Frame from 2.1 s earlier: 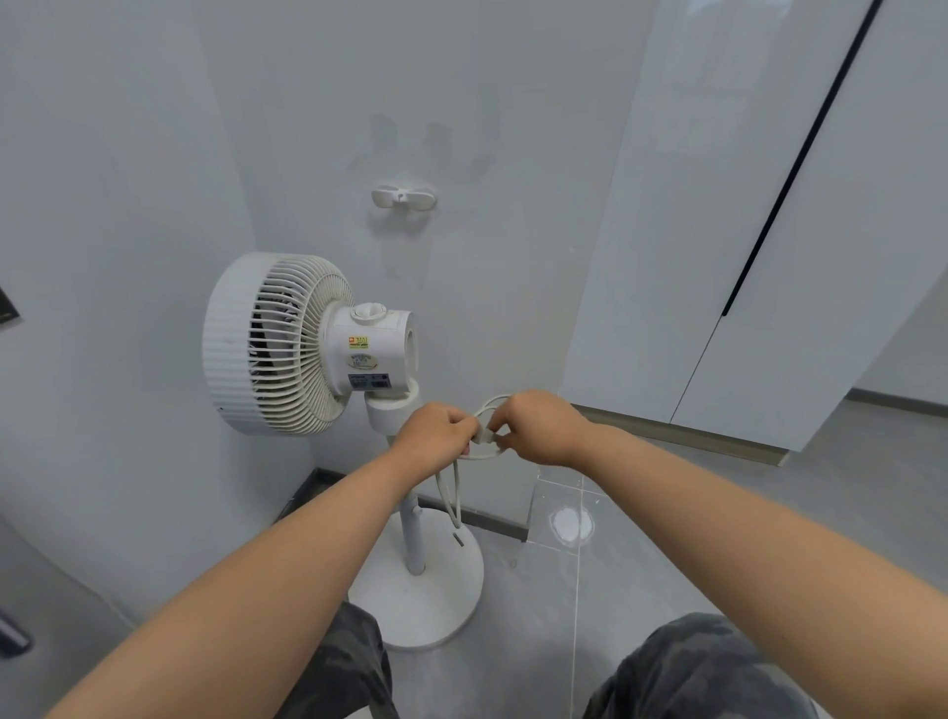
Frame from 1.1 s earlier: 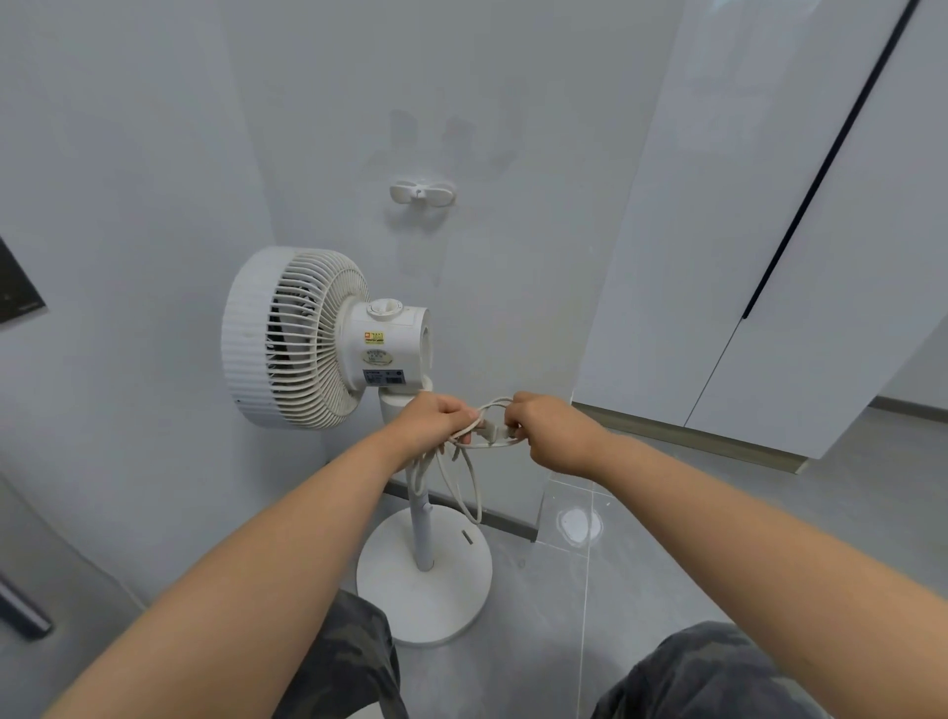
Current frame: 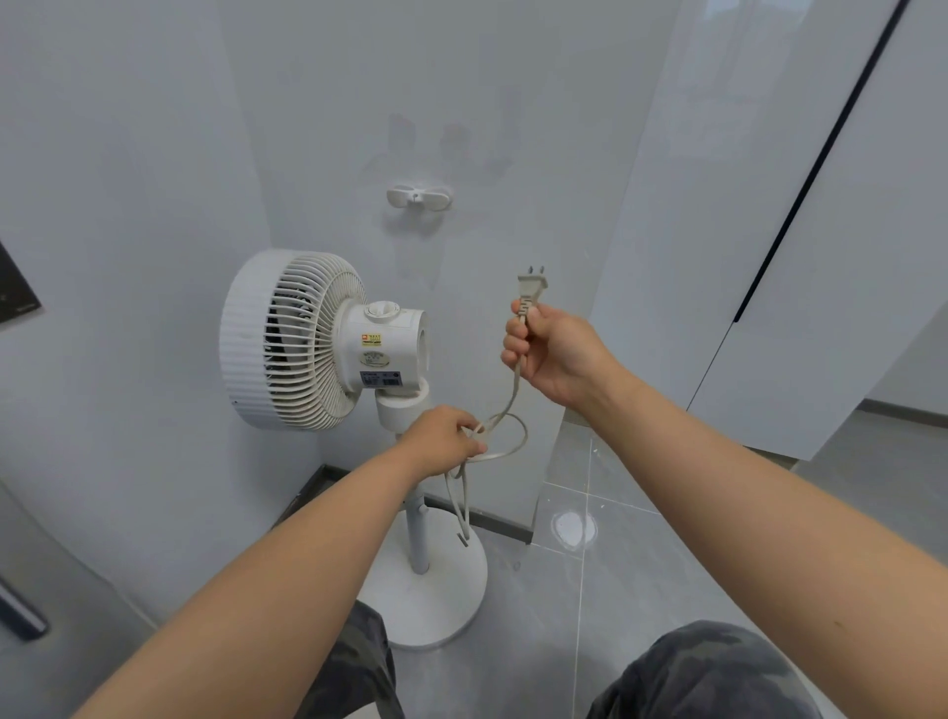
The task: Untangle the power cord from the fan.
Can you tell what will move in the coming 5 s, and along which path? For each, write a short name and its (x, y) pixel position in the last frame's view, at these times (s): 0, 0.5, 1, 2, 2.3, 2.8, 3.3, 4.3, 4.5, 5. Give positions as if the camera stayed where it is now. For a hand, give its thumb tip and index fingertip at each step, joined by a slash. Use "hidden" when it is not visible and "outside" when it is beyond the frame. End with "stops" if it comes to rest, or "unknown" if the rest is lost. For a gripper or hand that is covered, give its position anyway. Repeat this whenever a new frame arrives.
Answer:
left hand: (483, 445)/(479, 448) (456, 448)/(468, 445) (444, 435)/(467, 410) (471, 424)/(473, 405) (472, 431)/(472, 431) (455, 425)/(465, 419) (456, 417)/(469, 415) (437, 418)/(453, 411) (443, 409)/(458, 410) (469, 420)/(467, 420)
right hand: (524, 315)/(512, 311) (590, 355)/(563, 350) (561, 342)/(546, 343) (489, 420)/(487, 398) (494, 413)/(494, 400) (512, 374)/(506, 395) (503, 411)/(501, 417) (507, 404)/(486, 371) (502, 408)/(485, 386) (488, 350)/(486, 355)

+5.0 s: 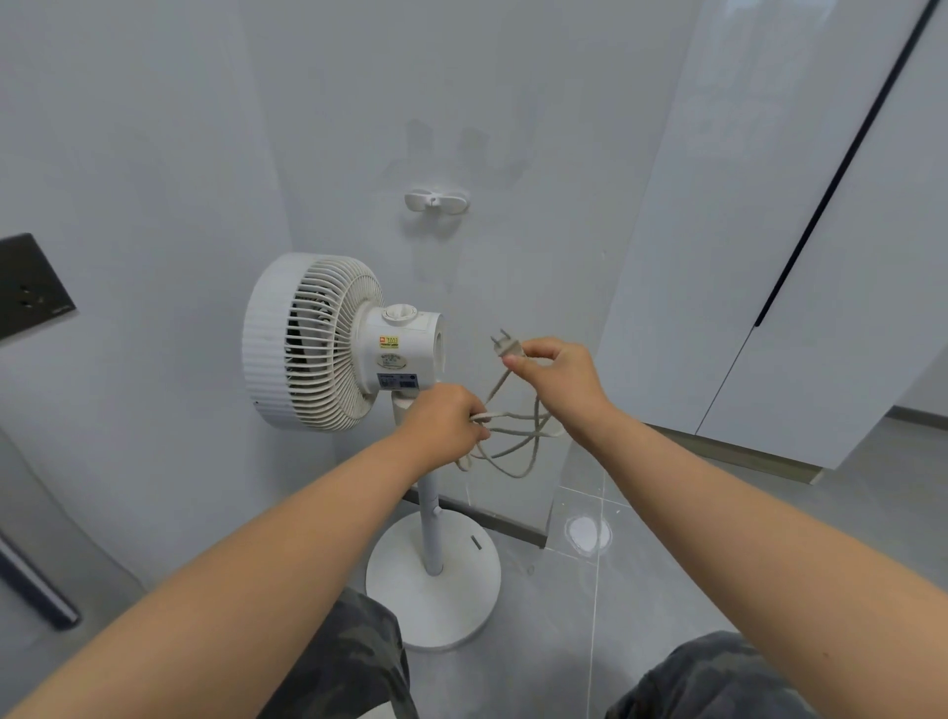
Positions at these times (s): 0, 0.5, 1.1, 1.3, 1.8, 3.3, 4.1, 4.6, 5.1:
white fan power cord with plug: (507, 428) (500, 431) (498, 419) (497, 418) (490, 422) (489, 429) (501, 429) (500, 431) (479, 411)
left hand: (485, 423)/(483, 423) (459, 435)/(461, 442) (458, 423)/(482, 393) (461, 408)/(477, 395) (468, 389)/(470, 391) (469, 394)/(476, 387) (484, 403)/(489, 402) (475, 416)/(476, 424) (442, 396)/(433, 417)
right hand: (505, 354)/(503, 358) (564, 265)/(540, 300) (591, 346)/(568, 327) (576, 357)/(558, 317) (521, 391)/(508, 387) (496, 404)/(477, 394) (494, 399)/(498, 398) (537, 311)/(517, 327) (568, 279)/(556, 302)

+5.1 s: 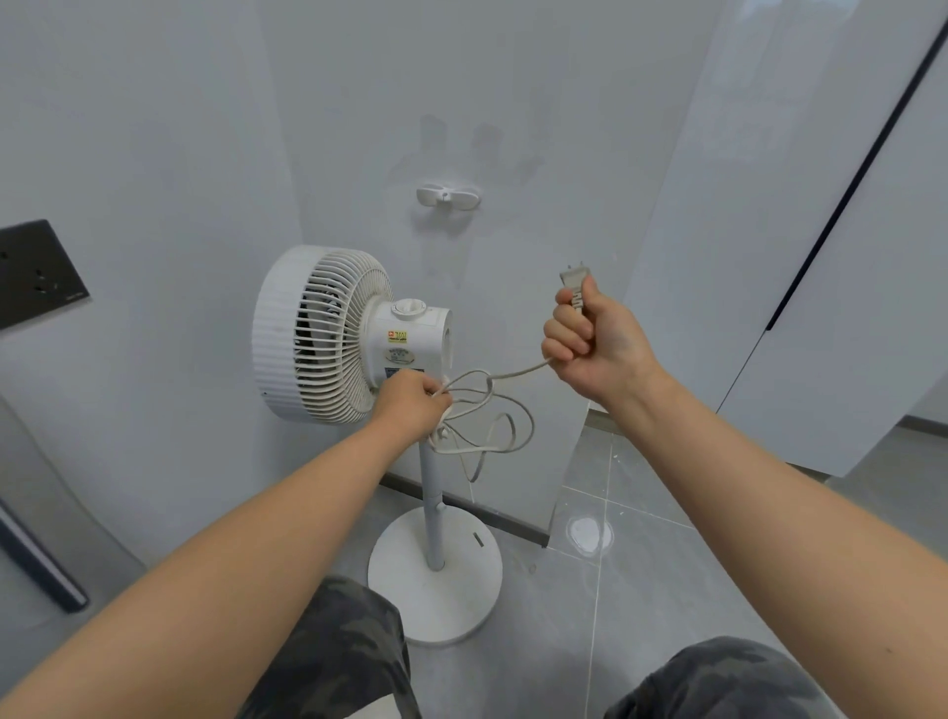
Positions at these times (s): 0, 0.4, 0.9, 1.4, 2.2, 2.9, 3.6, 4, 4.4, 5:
white fan power cord with plug: (487, 408) (474, 390) (475, 382) (477, 416) (486, 424) (506, 414) (499, 423) (494, 429) (492, 433) (491, 444)
left hand: (450, 391)/(441, 412) (431, 388)/(442, 384) (447, 371)/(459, 360) (467, 401)/(478, 367) (461, 395)/(484, 407) (486, 372)/(488, 379) (475, 417)/(480, 398) (480, 393)/(470, 404) (439, 377)/(465, 348) (487, 381)/(491, 399)
right hand: (581, 276)/(569, 299) (590, 317)/(569, 322) (561, 362)/(566, 353) (484, 411)/(481, 400) (527, 393)/(517, 400) (559, 408)/(548, 414) (531, 399)/(524, 408) (524, 396)/(519, 417) (534, 395)/(530, 410) (525, 381)/(515, 403)

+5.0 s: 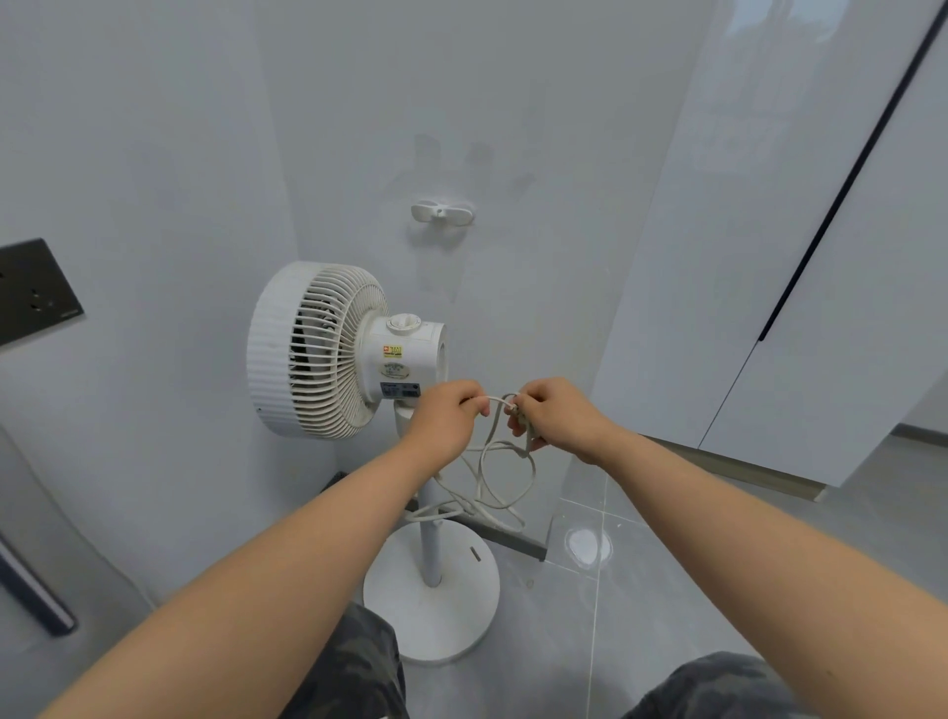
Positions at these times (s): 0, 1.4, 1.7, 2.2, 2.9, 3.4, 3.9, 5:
white fan power cord with plug: (486, 460) (478, 514) (461, 462) (474, 455) (477, 435) (507, 429) (472, 444) (502, 475)
left hand: (481, 396)/(485, 414) (465, 323)/(477, 322) (486, 364)/(503, 396) (470, 457)/(484, 429) (500, 397)/(496, 390) (434, 360)/(444, 365) (442, 365)/(453, 359) (486, 402)/(483, 412)
right hand: (519, 396)/(510, 418) (508, 461)/(502, 482) (527, 398)/(523, 415) (547, 390)/(537, 396) (509, 407)/(521, 418) (569, 413)/(560, 431) (515, 445)/(492, 445) (541, 424)/(531, 444)

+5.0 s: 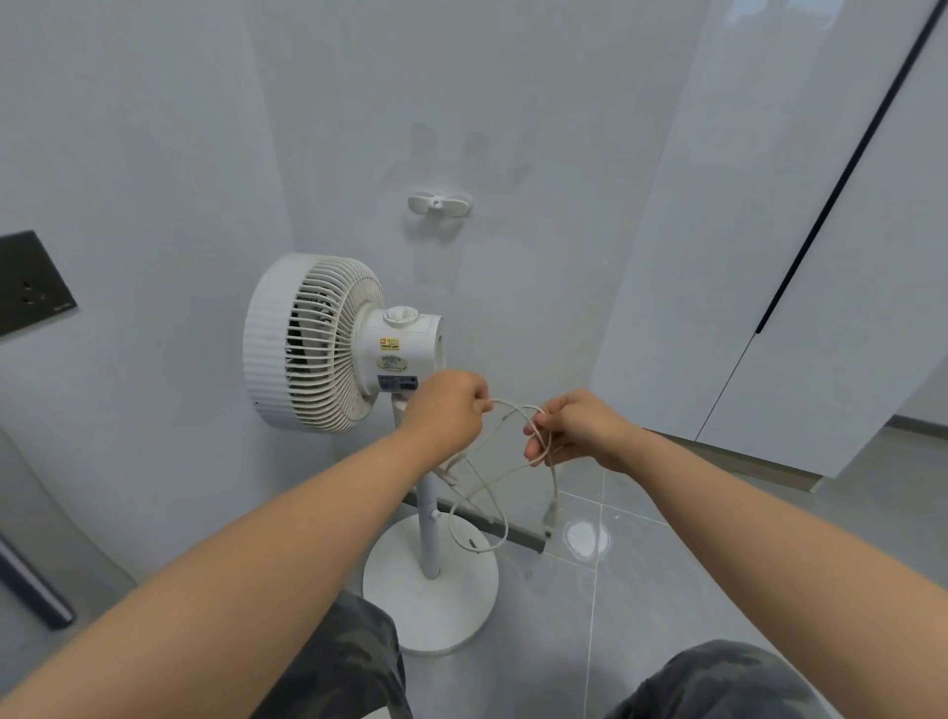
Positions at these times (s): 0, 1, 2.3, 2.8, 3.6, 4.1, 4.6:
white fan power cord with plug: (501, 467) (475, 477) (501, 461) (507, 449) (505, 447) (515, 435) (525, 419)
left hand: (484, 394)/(481, 404) (457, 340)/(469, 338) (418, 352)/(425, 346) (438, 353)/(450, 354) (495, 430)/(490, 467) (461, 451)/(480, 459) (510, 393)/(522, 385)
right hand: (539, 416)/(529, 436) (582, 452)/(553, 446) (553, 415)/(541, 452) (537, 435)/(536, 436) (524, 401)/(534, 409) (554, 397)/(566, 426) (574, 397)/(579, 413)

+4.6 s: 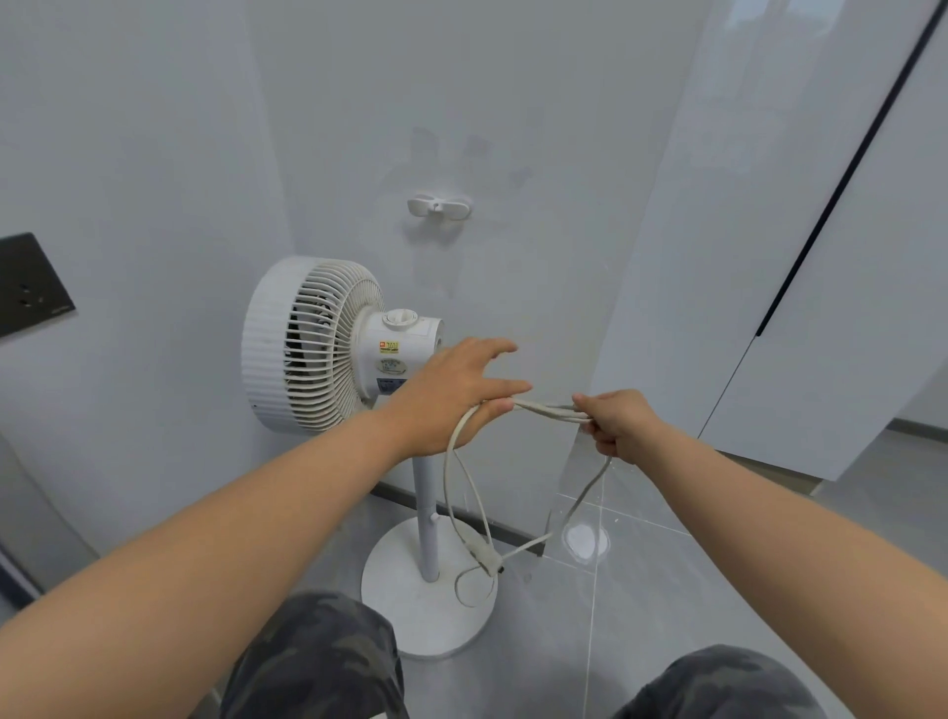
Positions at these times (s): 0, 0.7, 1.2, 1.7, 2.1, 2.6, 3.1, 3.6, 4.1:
white fan power cord with plug: (524, 422) (520, 405) (516, 426) (504, 426) (503, 417) (507, 395) (503, 415) (507, 404) (514, 391)
left hand: (509, 397)/(521, 388) (407, 407)/(417, 405) (433, 398)/(435, 412) (465, 383)/(473, 396) (445, 377)/(454, 374) (433, 366)/(446, 361) (456, 344)/(466, 352) (491, 397)/(459, 421) (441, 368)/(428, 394)
right hand: (574, 400)/(578, 416) (642, 373)/(632, 398) (579, 361)/(567, 368) (544, 388)/(542, 388) (569, 409)/(553, 422) (592, 396)/(579, 403) (529, 429)/(522, 410) (582, 323)/(560, 354) (605, 341)/(583, 336)

